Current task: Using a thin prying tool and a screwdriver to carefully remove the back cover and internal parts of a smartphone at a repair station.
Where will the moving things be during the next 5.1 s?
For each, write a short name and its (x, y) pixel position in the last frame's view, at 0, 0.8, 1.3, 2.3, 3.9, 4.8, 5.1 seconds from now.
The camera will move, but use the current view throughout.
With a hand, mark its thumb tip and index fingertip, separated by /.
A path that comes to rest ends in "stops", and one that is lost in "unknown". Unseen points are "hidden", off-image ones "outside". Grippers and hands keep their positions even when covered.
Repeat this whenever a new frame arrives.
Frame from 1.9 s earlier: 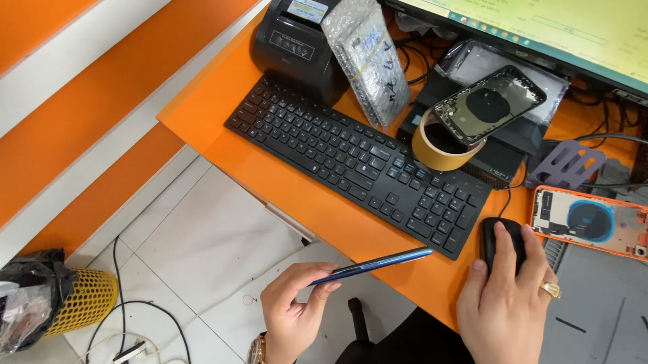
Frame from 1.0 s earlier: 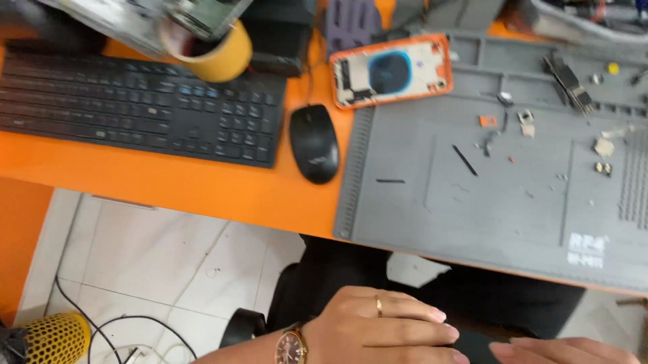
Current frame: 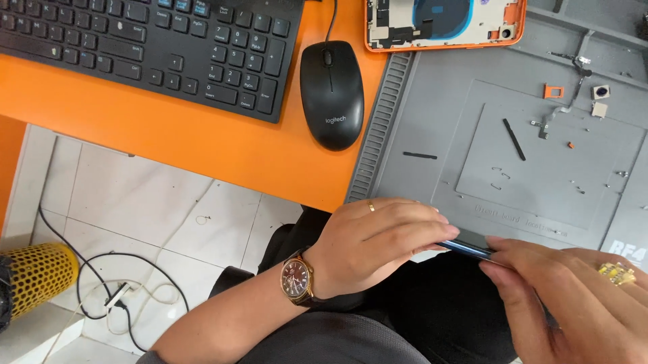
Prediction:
blue smartphone body: (466, 248) (466, 236) (458, 237) (471, 235) (509, 256) (506, 253) (511, 255)
thin metal prying card: (493, 289) (497, 260) (500, 244) (501, 234) outside outside outside
left hand: (441, 240)/(452, 227) (449, 233)/(461, 217) (433, 233)/(447, 232) (437, 203)/(449, 229) (473, 229)/(470, 257) (483, 230)/(482, 250) (495, 231)/(487, 248)
right hand: (499, 248)/(497, 256) (513, 256)/(511, 253) (496, 244)/(499, 244) (500, 231)/(511, 247) outside (512, 247)/(536, 270) (534, 248)/(537, 274)

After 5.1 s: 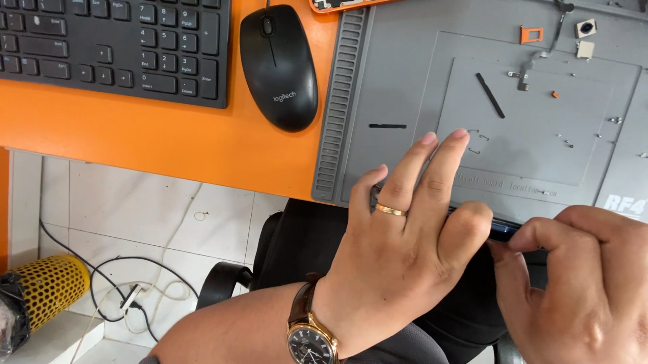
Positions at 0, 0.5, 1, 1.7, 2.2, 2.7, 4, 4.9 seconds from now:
blue smartphone body: (494, 226) (489, 224) (499, 226) (492, 223) (486, 222) (489, 235) (479, 249) (489, 257)
dark phone back cover: hidden (519, 245) (531, 245) (507, 245) (502, 241) (499, 264) (438, 283) (436, 325)
left hand: (468, 205)/(461, 224) (468, 194)/(458, 222) (460, 206)/(477, 224) (477, 201)/(483, 221) (481, 202)/(482, 220) (437, 217)/(483, 233) (401, 229)/(422, 214) (389, 251)/(395, 264)
right hand: (522, 215)/(527, 242) (519, 225)/(564, 247) (514, 227)/(582, 261) (524, 225)/(546, 259) (506, 231)/(521, 272) (498, 250)/(505, 263) (442, 292)/(457, 258) (414, 347)/(413, 282)

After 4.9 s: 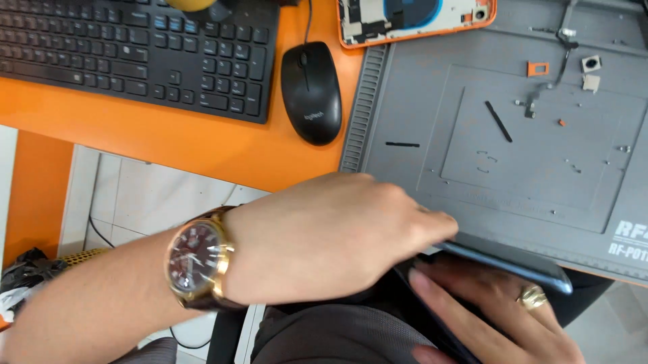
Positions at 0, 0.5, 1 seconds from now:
blue smartphone body: (486, 255) (469, 227) (404, 141)
dark phone back cover: (435, 318) (410, 302) (394, 306)
left hand: (392, 242)/(397, 254) (407, 225)/(445, 207) (380, 178)/(392, 167)
right hand: (414, 340)/(415, 275) (435, 266)/(412, 249) (408, 305)/(398, 303)

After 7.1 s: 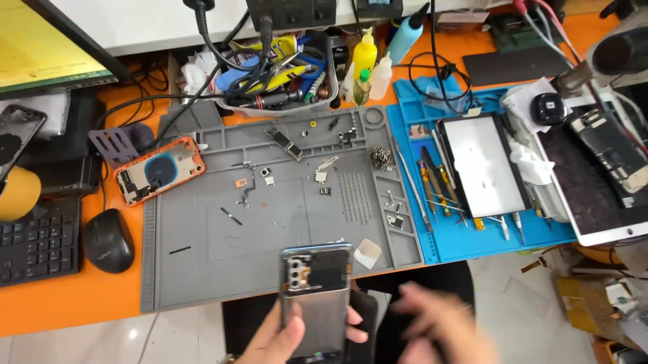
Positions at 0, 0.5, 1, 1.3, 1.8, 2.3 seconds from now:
blue smartphone body: (315, 303) (229, 345) (264, 351) (267, 346) (264, 337) (242, 340)
dark phone back cover: (362, 326) (512, 160) hidden hidden hidden (438, 183)
left hand: (300, 318)/(335, 289) (213, 356)/(266, 333) (218, 355)/(303, 362) (229, 345)/(299, 356) (224, 342)/(296, 330) (207, 345)/(272, 328)
right hand: (405, 342)/(402, 286) (535, 184)/(537, 179) (426, 286)/(425, 266) (362, 337)/(352, 324) (329, 320)/(321, 318) (332, 311)/(322, 302)

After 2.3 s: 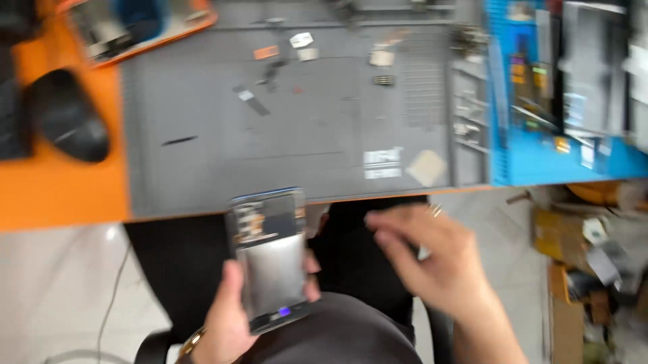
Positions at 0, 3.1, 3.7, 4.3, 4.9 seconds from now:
blue smartphone body: (270, 260) (269, 267) (273, 268) (290, 256) (287, 258)
yellow precision screwdriver: (518, 75) hidden (280, 248) (257, 213) (251, 212)
left hand: (229, 265)/(303, 248) (226, 266)/(307, 283) (235, 261)/(309, 287) (257, 243)/(320, 253) (258, 243)/(318, 265)
right hand: (382, 233)/(370, 222) (390, 280)/(403, 279) (311, 256)/(309, 238) (269, 204)/(277, 205) (306, 184)/(291, 210)

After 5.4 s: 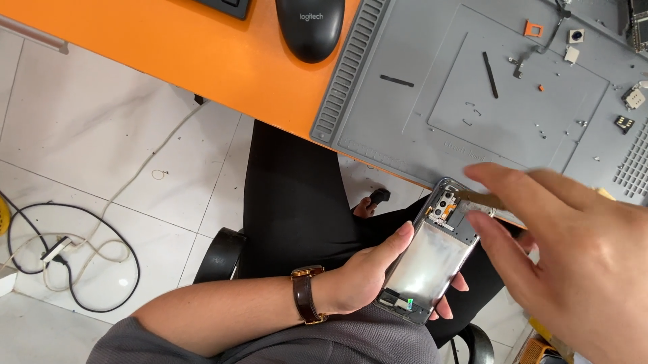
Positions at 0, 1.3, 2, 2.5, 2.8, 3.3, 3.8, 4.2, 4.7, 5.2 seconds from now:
yellow precision screwdriver: (482, 200) (480, 205) (502, 206) (552, 239) (550, 233) (521, 223) (516, 234) (467, 232) (445, 225) (443, 224)
left hand: (410, 222)/(463, 260) (408, 222)/(462, 257) (411, 223)/(464, 263) (410, 222)/(462, 267) (410, 223)/(461, 272) (412, 223)/(461, 266) (413, 222)/(462, 274) (410, 221)/(460, 278) (410, 220)/(457, 271) (410, 220)/(457, 273)
right hand: (479, 206)/(471, 178) (488, 203)/(540, 247) (528, 218)/(510, 213) (550, 240)/(544, 235) (540, 228)/(544, 225) (546, 223)/(538, 215) (528, 252)/(523, 242) (487, 237)/(483, 229) (459, 220)/(512, 262) (455, 218)/(513, 267)

